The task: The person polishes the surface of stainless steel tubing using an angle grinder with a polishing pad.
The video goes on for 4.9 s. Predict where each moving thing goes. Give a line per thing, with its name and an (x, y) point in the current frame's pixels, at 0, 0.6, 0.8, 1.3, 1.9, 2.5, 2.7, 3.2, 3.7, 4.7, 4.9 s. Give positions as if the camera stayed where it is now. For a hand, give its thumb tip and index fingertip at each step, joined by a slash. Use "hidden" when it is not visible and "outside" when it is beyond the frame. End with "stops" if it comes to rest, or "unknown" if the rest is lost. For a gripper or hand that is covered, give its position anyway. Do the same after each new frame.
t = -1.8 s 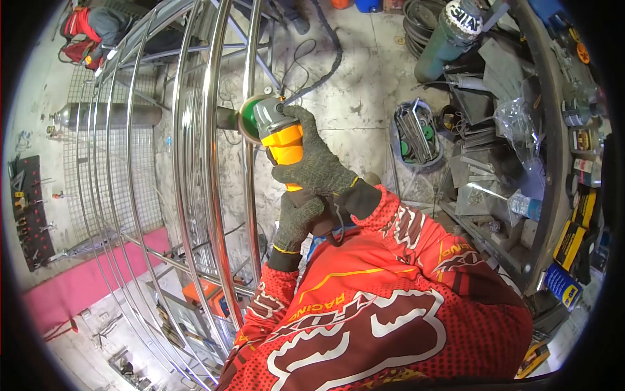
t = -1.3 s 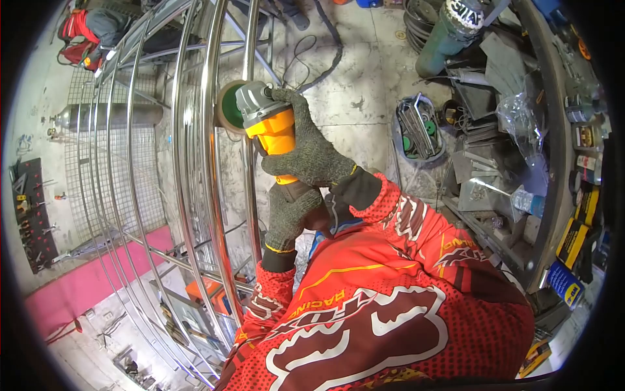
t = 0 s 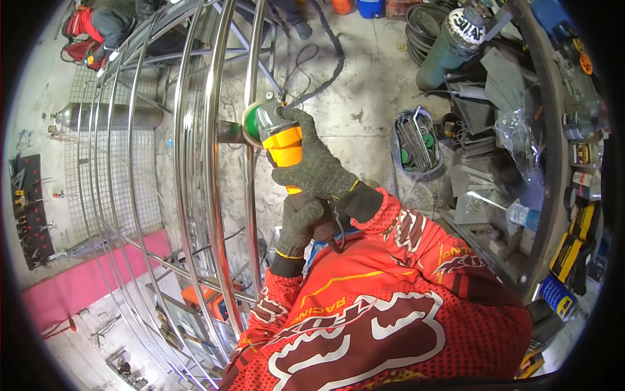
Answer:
orange angle grinder with polishing pad: (284, 150) (280, 153) (283, 149) (286, 159) (280, 208) (304, 167) (292, 164) (278, 170) (295, 189) (279, 151) (287, 149)
left hand: (318, 208)/(319, 191) (315, 211)/(312, 200) (314, 208)/(315, 201) (319, 215)/(317, 200) (328, 247)/(314, 216) (332, 223)/(325, 204) (329, 215)/(318, 193) (316, 219)/(308, 200) (328, 237)/(319, 216) (317, 204)/(310, 191) (326, 202)/(317, 188)
right hand: (275, 174)/(283, 116) (269, 179)/(278, 113) (272, 176)/(283, 113) (276, 186)/(281, 124) (276, 229)/(269, 168) (288, 194)/(311, 133) (281, 187)/(299, 129) (269, 192)/(285, 130) (284, 209)/(296, 154) (268, 175)/(285, 114) (276, 174)/(290, 116)

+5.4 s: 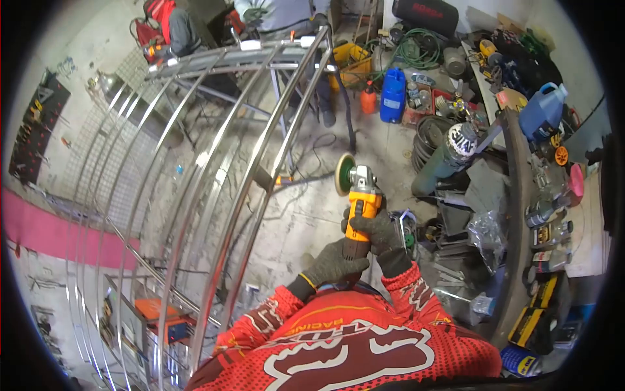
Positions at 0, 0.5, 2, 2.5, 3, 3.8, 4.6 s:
orange angle grinder with polishing pad: (361, 210) (385, 230) (344, 292) (346, 290) (348, 289) (345, 290) (351, 239)
left hand: (366, 263)/(359, 253) (324, 267)/(326, 258) (304, 259)/(303, 248) (308, 253)/(308, 244) (311, 254)/(309, 246) (307, 254)/(307, 247) (296, 264)/(308, 261)
right hand: (351, 222)/(362, 195) (376, 238)/(383, 217) (337, 303)/(336, 279) (340, 300)/(339, 275) (341, 300)/(340, 276) (339, 301)/(338, 276) (345, 248)/(345, 222)

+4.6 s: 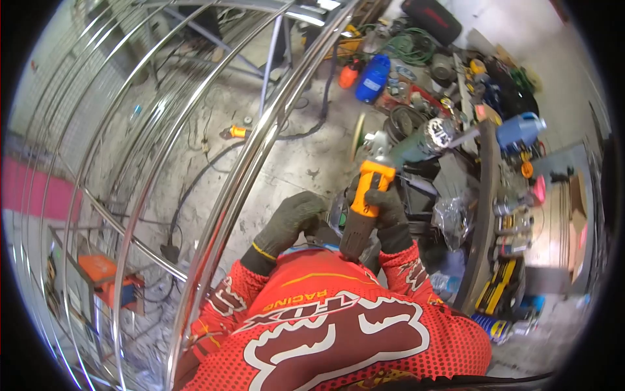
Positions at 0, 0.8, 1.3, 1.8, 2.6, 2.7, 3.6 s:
orange angle grinder with polishing pad: (371, 188) (324, 156) (300, 184) (268, 230) (352, 136) (358, 125) outside
left hand: (316, 207)/(324, 206) (352, 181)/(340, 168) (333, 210)/(323, 193) (311, 241)/(293, 221) (371, 232)/(359, 188) (383, 226)/(370, 182) (323, 122)/(323, 112)
right hand: (369, 194)/(364, 171) (329, 172)/(308, 131) (297, 206)/(275, 162) (271, 252)/(240, 215) (359, 150)/(330, 113) (365, 133)/(344, 107) outside

